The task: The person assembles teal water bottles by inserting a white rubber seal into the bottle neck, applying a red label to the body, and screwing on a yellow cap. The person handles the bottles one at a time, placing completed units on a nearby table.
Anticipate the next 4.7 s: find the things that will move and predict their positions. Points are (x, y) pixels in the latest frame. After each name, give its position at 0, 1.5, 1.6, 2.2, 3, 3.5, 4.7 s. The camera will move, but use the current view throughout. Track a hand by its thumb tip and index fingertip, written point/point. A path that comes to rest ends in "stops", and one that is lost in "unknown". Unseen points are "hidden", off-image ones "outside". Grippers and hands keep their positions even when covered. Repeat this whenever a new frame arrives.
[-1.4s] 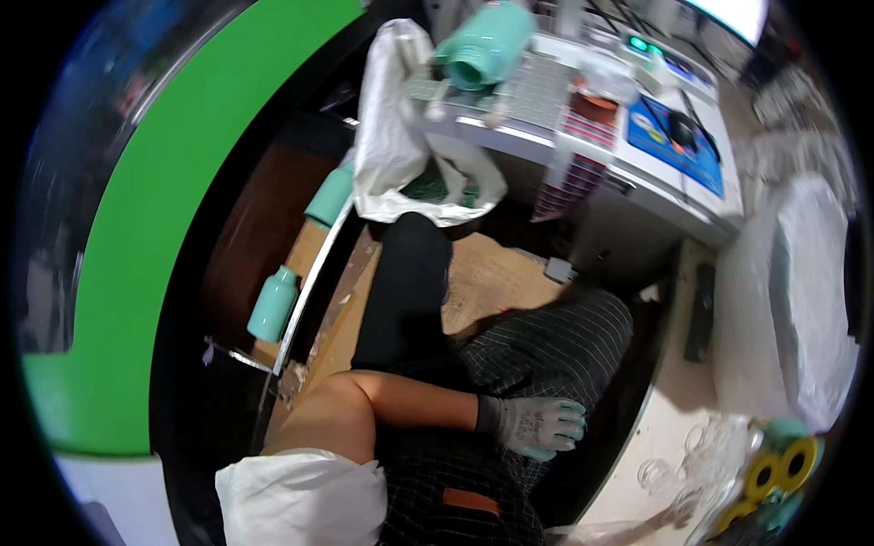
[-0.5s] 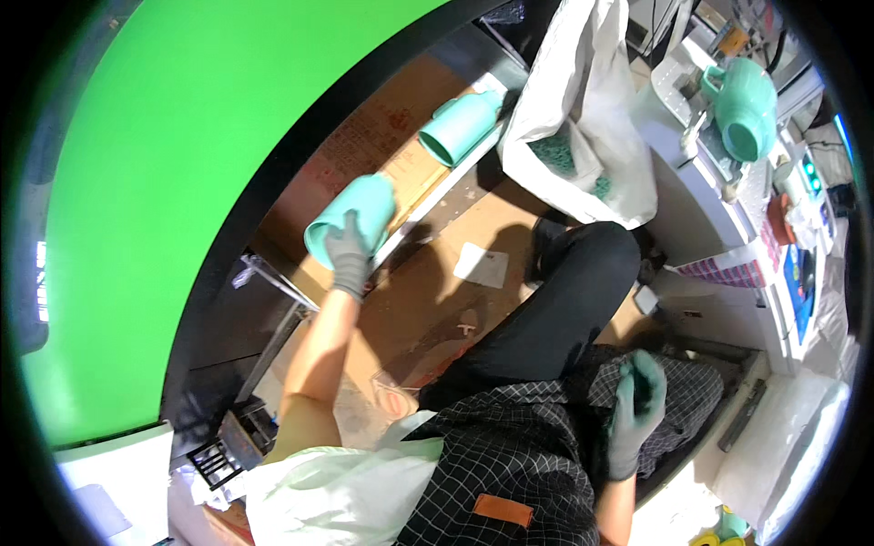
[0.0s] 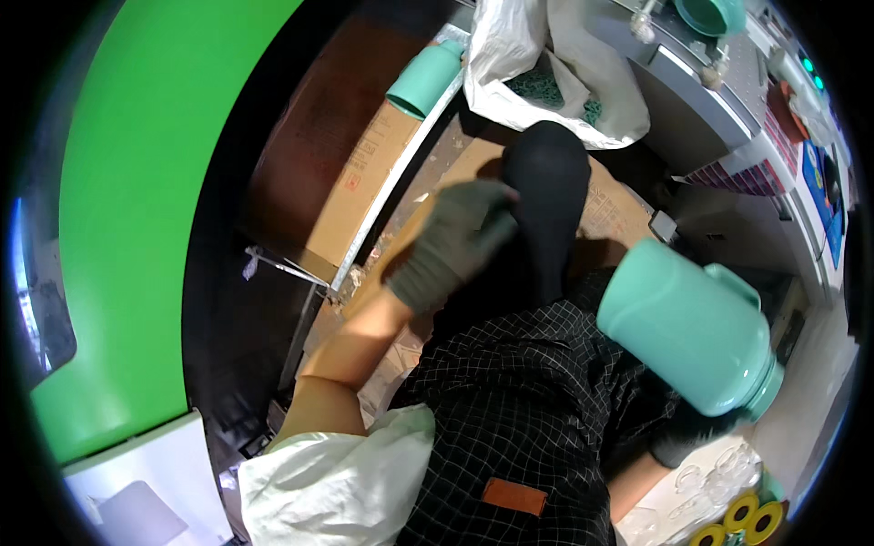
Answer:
teal bottle with handle: (690, 329) (634, 350) (629, 347) (642, 377) (704, 418) (713, 427) (707, 381)
white rubber seal ring: hidden hidden hidden hidden (685, 478) (705, 401) hidden
teal plastic spoked insert: hidden (647, 421) (638, 425) (745, 325) hidden hidden hidden
left hand: (501, 233)/(505, 210) (627, 430)/(701, 395) (621, 430)/(694, 397) (609, 423)/(670, 381) (628, 384)/(693, 359) (632, 397)/(718, 362) (622, 389)/(647, 369)
right hand: (740, 407)/(746, 371) (664, 456)/(681, 427) (651, 449)/(667, 426) (723, 328)/(755, 306) (678, 488)/(684, 490) (716, 436)/(718, 420) (612, 407)/(651, 387)

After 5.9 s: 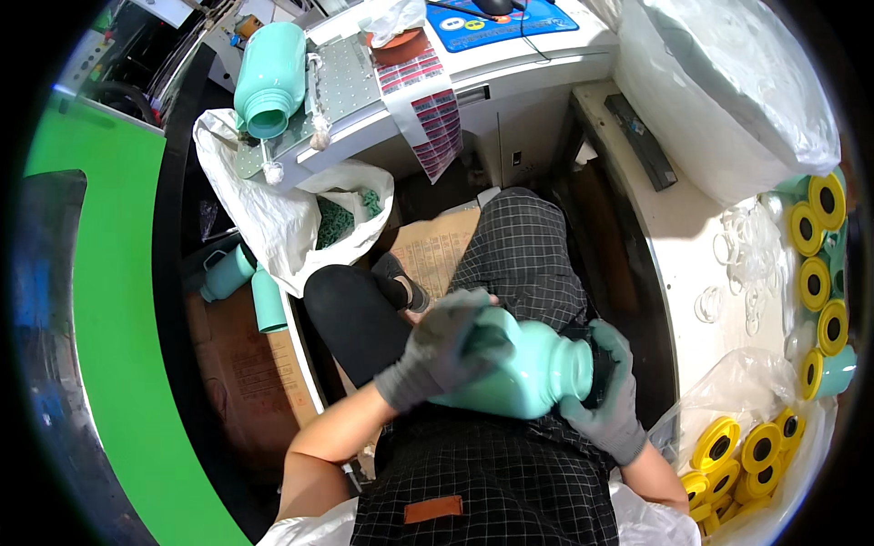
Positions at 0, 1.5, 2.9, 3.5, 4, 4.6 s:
teal bottle with handle: (512, 366) (578, 263) (341, 21) (263, 72) (275, 74) (275, 74)
teal bottle with handle: (270, 78) (270, 78) (219, 283) (338, 362) (409, 364) (438, 317)
yellow cap with black center: hidden hidden hidden hidden (717, 472) (740, 438)
red barcode label: hidden (515, 234) (281, 30) hidden hidden hidden
left hand: (506, 350)/(499, 303) (499, 236)/(502, 230) (289, 323)/(248, 306) (374, 339)/(347, 300) (355, 359)/(356, 298) (386, 275)/(378, 233)
right hand: (561, 392)/(590, 344) (579, 366)/(648, 319) (409, 92)/(405, 13) (293, 126)/(265, 90) (437, 212)/(450, 157) (702, 425)/(721, 413)

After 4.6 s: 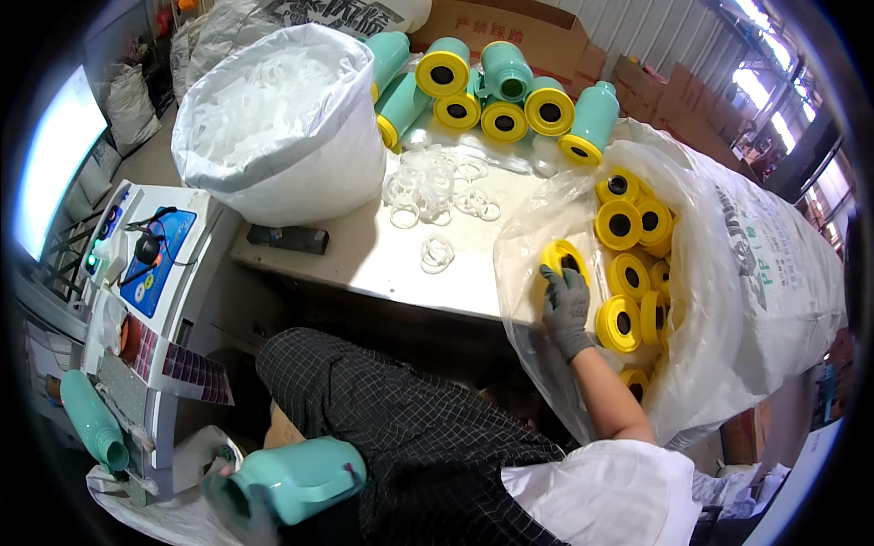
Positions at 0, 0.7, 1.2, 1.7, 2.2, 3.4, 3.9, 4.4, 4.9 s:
teal bottle with handle: (296, 480) (298, 450) (320, 457) (315, 459) (380, 442) (416, 22) stops
teal bottle with handle: outside outside outside outside outside outside outside outside (326, 504)
yellow cap with black center: (563, 263) (334, 357) (258, 439) (271, 415) (352, 357) (403, 36) stops
left hand: (251, 490)/(223, 472) (270, 519)/(262, 496) (292, 505)/(300, 494) (268, 527)/(273, 516) (379, 528)/(335, 512) (311, 447)/(279, 440) outside outside (325, 494)/(284, 470)
right hand: (546, 295)/(543, 273) (359, 370)/(354, 344) (344, 441)/(304, 392) (335, 413)/(311, 375) (381, 338)/(367, 356) (404, 112)/(428, 84) (327, 401)/(308, 383) (281, 509)/(249, 491) (363, 519)/(286, 467)

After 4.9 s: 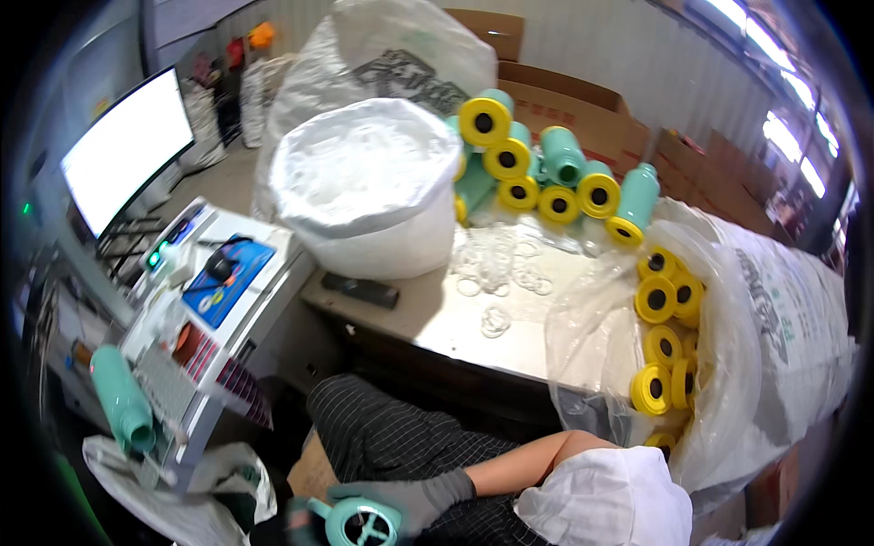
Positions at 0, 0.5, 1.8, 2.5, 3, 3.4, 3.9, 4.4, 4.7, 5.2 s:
teal bottle with handle: (361, 523) (388, 508) (353, 530) (382, 477) (382, 477) (343, 474) (349, 497) (355, 520) (374, 496) (387, 509)
white rubber seal ring: hidden hidden hidden (502, 320) (350, 437) (346, 462) hidden hidden hidden hidden
left hand: (363, 514)/(328, 486) (414, 497)/(387, 455) (391, 541)/(332, 506) (397, 483)/(366, 443) (388, 480)/(370, 453) (372, 489)/(361, 476) (323, 482)/(316, 463) (339, 501)/(331, 480) (358, 469)/(358, 455) (368, 482)/(344, 459)
right hand: (391, 543)/(329, 485) (407, 486)/(394, 477) (360, 462)/(360, 458) (508, 312)/(513, 308) (370, 469)/(369, 453) (371, 512)/(364, 481) (340, 512)/(339, 492) (358, 532)/(358, 514) (400, 516)/(401, 489) (408, 504)/(389, 449)

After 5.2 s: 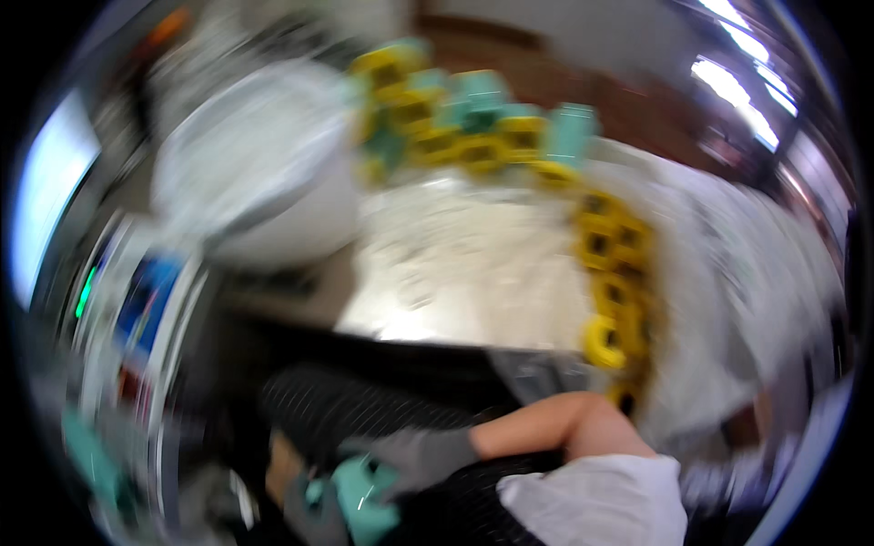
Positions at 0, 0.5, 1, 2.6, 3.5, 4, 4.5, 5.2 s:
teal bottle with handle: (96, 461) (96, 461) (96, 461) (96, 461) (96, 461) (96, 461) (111, 512) outside
teal bottle with handle: (362, 498) (334, 352) (330, 377) (343, 379) (320, 406) (318, 346) (151, 318) (96, 426)
red barcode label: hidden hidden hidden (267, 419) (266, 366) (268, 334) (97, 340) hidden
left hand: (336, 475)/(308, 454) (240, 442)/(227, 440) (225, 418)/(199, 418) (268, 433)/(265, 426) (271, 452)/(261, 446) (176, 458)/(135, 459) (165, 494)/(128, 488) (317, 523)/(272, 509)
right hand: (380, 494)/(350, 437) (399, 385)/(398, 321) (397, 423)/(391, 355) (405, 429)/(407, 358) (403, 440)/(385, 389) (389, 395)/(378, 311) (213, 364)/(169, 304) (137, 454)/(112, 457)

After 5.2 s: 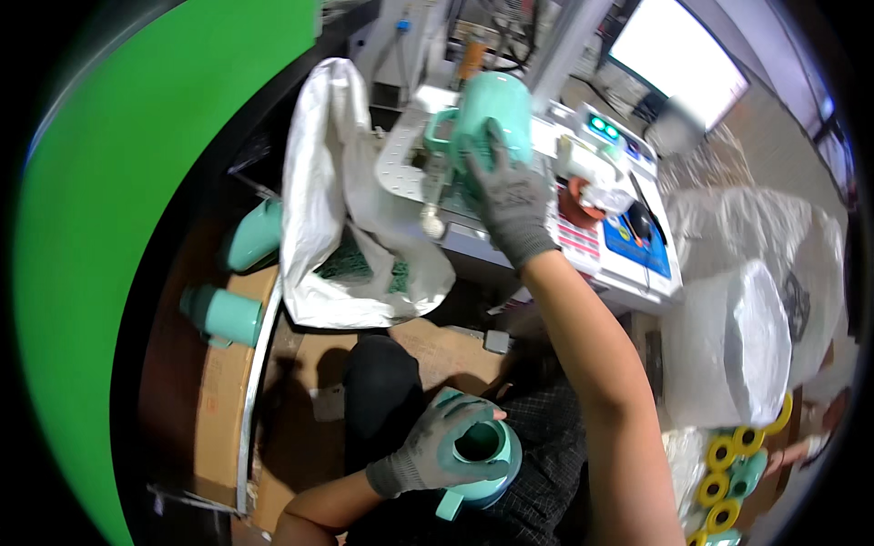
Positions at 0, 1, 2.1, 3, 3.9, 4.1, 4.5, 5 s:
teal bottle with handle: (475, 450) (493, 467) (521, 417) (556, 470) (631, 483) (672, 480) (778, 465) hidden
yellow cap with black center: hidden hidden (658, 438) (618, 462) (652, 461) (707, 478) (767, 490) hidden
red barcode label: hidden hidden (524, 418) (562, 466) (626, 503) hidden hidden hidden
left hand: (496, 467)/(495, 414) (487, 420)/(495, 373) (424, 381)/(437, 373) (423, 428)/(425, 413) (564, 469)/(559, 427) (605, 487)/(622, 437) (524, 420)/(529, 400) (527, 454)/(537, 432)
right hand: (467, 186)/(458, 143) outside (674, 446)/(667, 429) (616, 493)/(619, 458) (651, 487)/(641, 466) (693, 525)/(698, 505) (762, 472)/(770, 481) (725, 467)/(734, 462)

